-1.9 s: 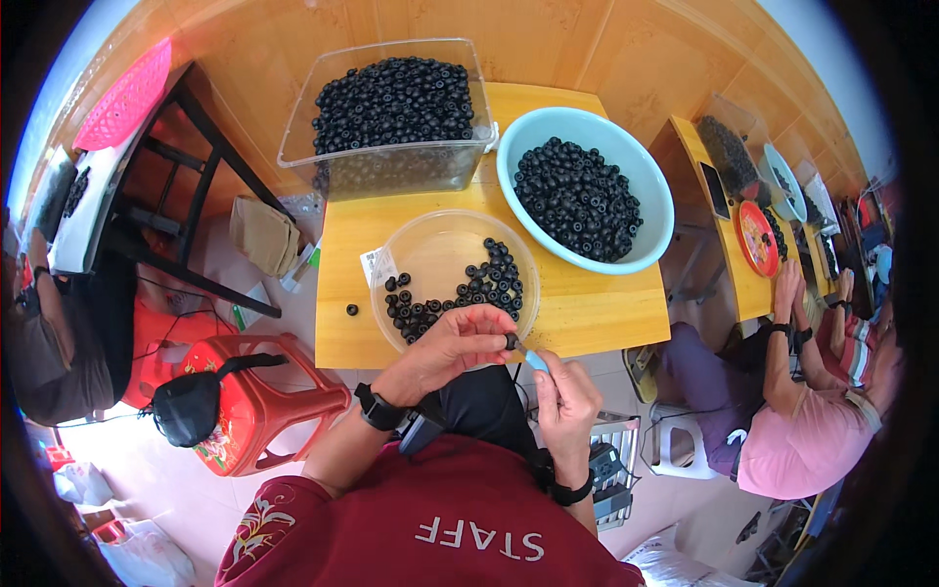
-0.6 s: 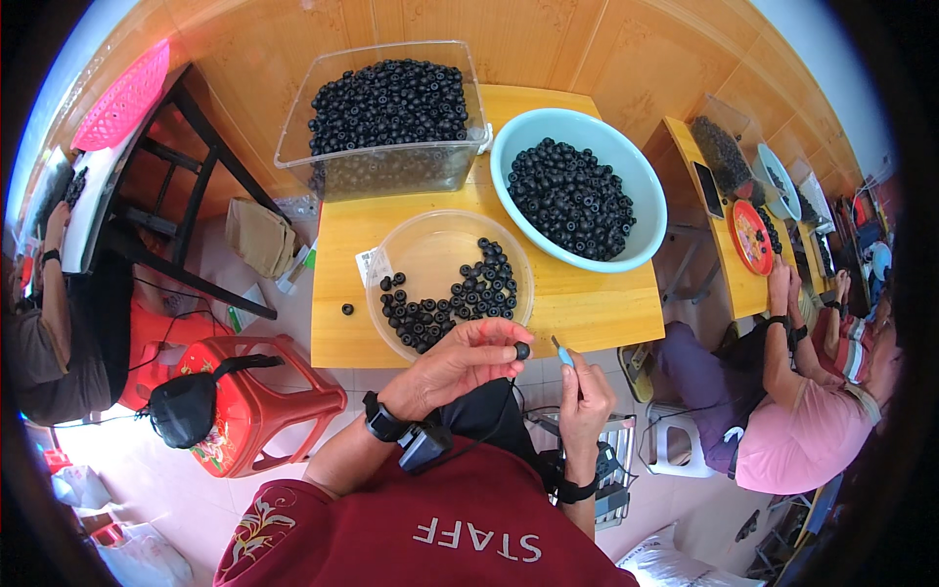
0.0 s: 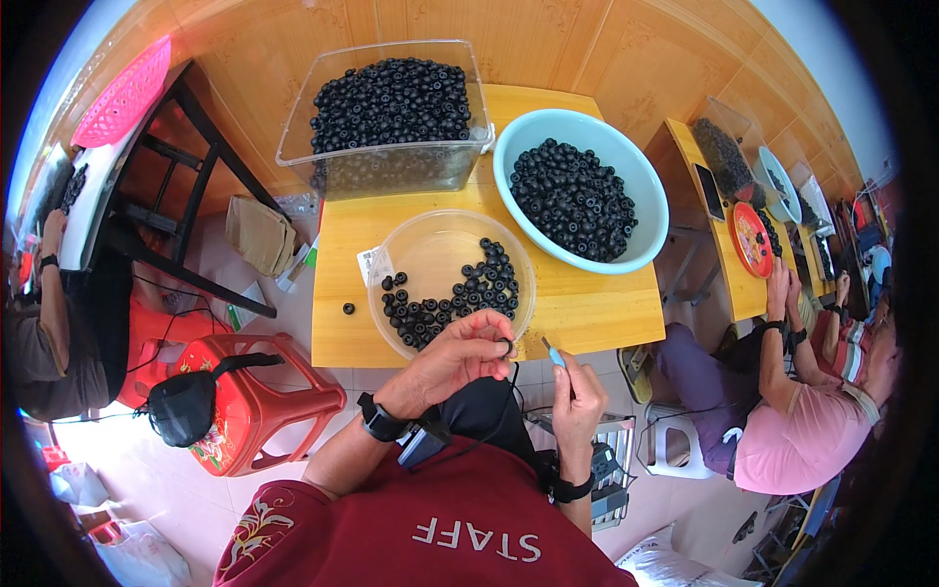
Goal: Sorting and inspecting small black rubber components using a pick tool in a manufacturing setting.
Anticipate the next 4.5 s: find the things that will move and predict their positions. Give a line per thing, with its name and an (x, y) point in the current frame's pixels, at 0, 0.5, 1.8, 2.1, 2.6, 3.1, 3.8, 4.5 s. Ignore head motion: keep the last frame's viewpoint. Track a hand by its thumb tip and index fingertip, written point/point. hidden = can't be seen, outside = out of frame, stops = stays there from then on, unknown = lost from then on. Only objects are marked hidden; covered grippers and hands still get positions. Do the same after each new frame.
blue-handled pick tool: (555, 355) (557, 358) (547, 365) (554, 363) (530, 361) (533, 359) (560, 357) (539, 365)
small black rubber ring: (401, 277) (401, 277) hidden (440, 278) (512, 337) (516, 343) stops
left hand: (505, 346)/(508, 336) (530, 290)/(533, 280) (404, 278)/(405, 273) (442, 285)/(443, 276) (505, 341)/(511, 326) (507, 343)/(508, 329) (509, 345)/(513, 332) (507, 347)/(514, 337)
right hand: (559, 369)/(563, 354) (562, 371)/(566, 356) (554, 376)/(556, 362) (559, 376)/(562, 362) (532, 374)/(540, 356) (535, 373)/(543, 352) (563, 370)/(569, 352) (540, 377)/(549, 355)

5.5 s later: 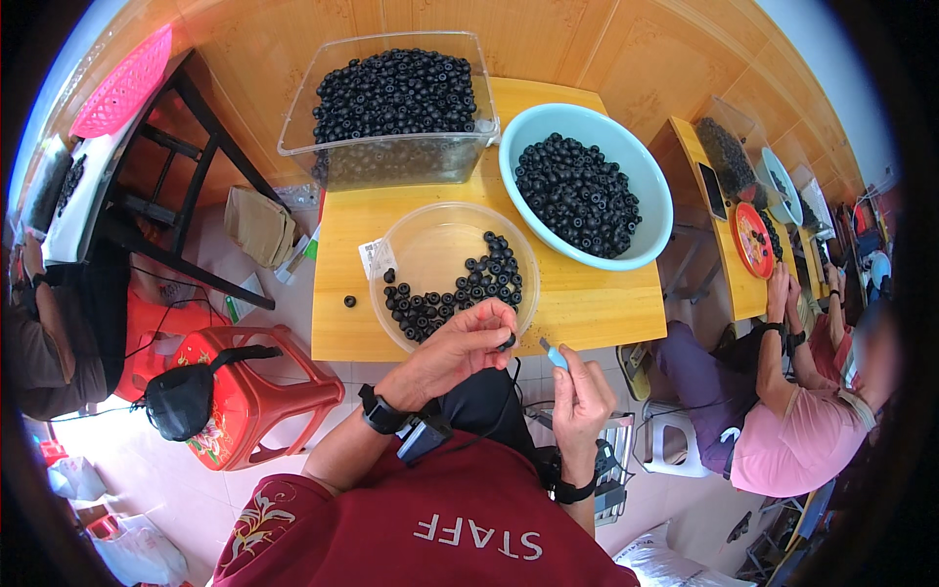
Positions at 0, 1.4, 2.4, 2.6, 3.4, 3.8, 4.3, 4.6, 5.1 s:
blue-handled pick tool: (556, 357) (549, 355) (550, 354) (550, 353) (523, 348) (567, 330) (541, 364) stops
small black rubber ring: (389, 276) hidden (474, 325) (476, 326) (495, 332) (519, 360) (518, 344) stops
left hand: (508, 329)/(511, 328) (390, 277)/(396, 268) (471, 305)/(483, 309) (471, 309)/(483, 308) (492, 331)/(497, 319) (512, 352)/(515, 341) (509, 338)/(516, 327) stops
right hand: (556, 370)/(566, 350) (555, 367)/(558, 351) (554, 366)/(557, 349) (553, 366)/(557, 350) (525, 361)/(532, 342) (568, 346)/(574, 330) (542, 374)/(552, 352) stops

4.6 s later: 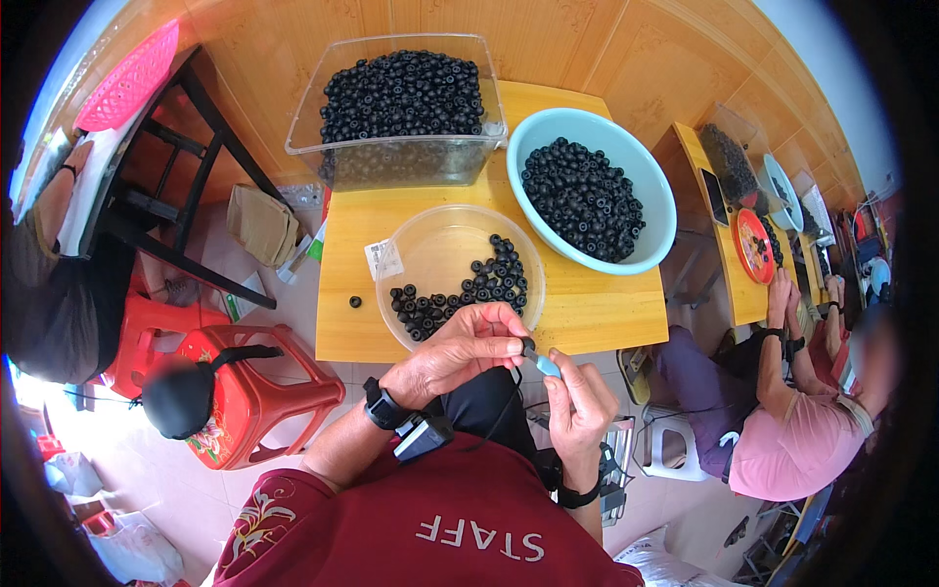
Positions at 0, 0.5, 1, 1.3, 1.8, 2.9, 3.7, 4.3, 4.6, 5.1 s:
blue-handled pick tool: (546, 365) (547, 367) (571, 346) (561, 352) (554, 359) (546, 361) (542, 359) (529, 364) stops
small black rubber ring: hidden hidden hidden hidden hidden hidden (490, 334) (506, 342) stops
left hand: (515, 342)/(522, 331) (517, 345)/(522, 333) (514, 355)/(514, 345) (515, 339)/(528, 332) (519, 271)/(521, 273) (465, 287)/(466, 273) (483, 328)/(491, 314) (496, 335)/(506, 327) stops
right hand: (546, 375)/(556, 355) (547, 376)/(557, 357) (573, 358)/(578, 344) (565, 364)/(569, 348) (562, 371)/(565, 360) (551, 373)/(554, 361) (548, 370)/(552, 356) (531, 376)/(539, 358) stops

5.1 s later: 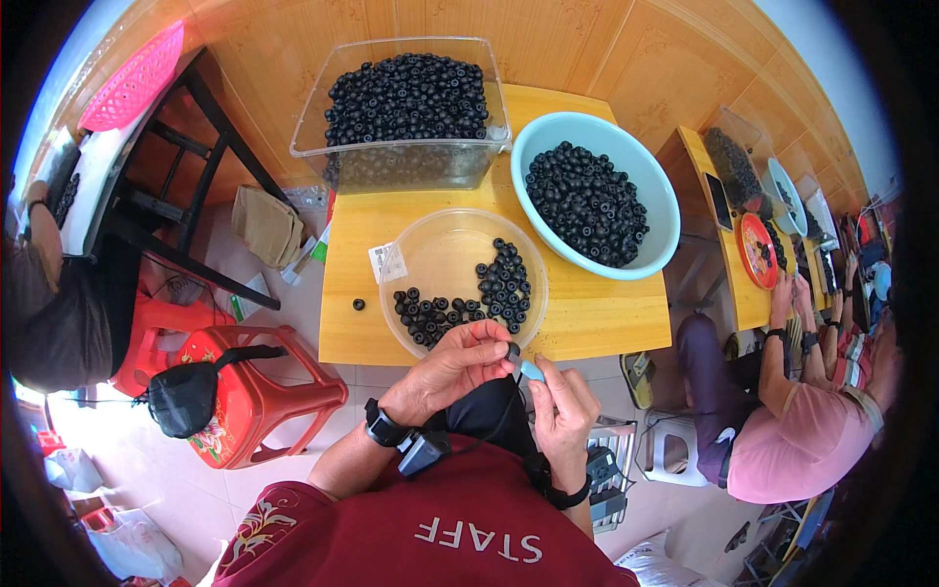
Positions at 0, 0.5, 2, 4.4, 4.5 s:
blue-handled pick tool: (530, 370) (532, 370) (603, 348) (531, 373) (530, 373)
left hand: (500, 344)/(505, 336) (502, 347)/(504, 342) (542, 233)/(545, 224) (502, 353)/(508, 338) (502, 353)/(508, 337)
right hand: (531, 382)/(541, 361) (533, 380)/(542, 362) (603, 363)/(604, 350) (533, 385)/(540, 368) (533, 385)/(540, 368)

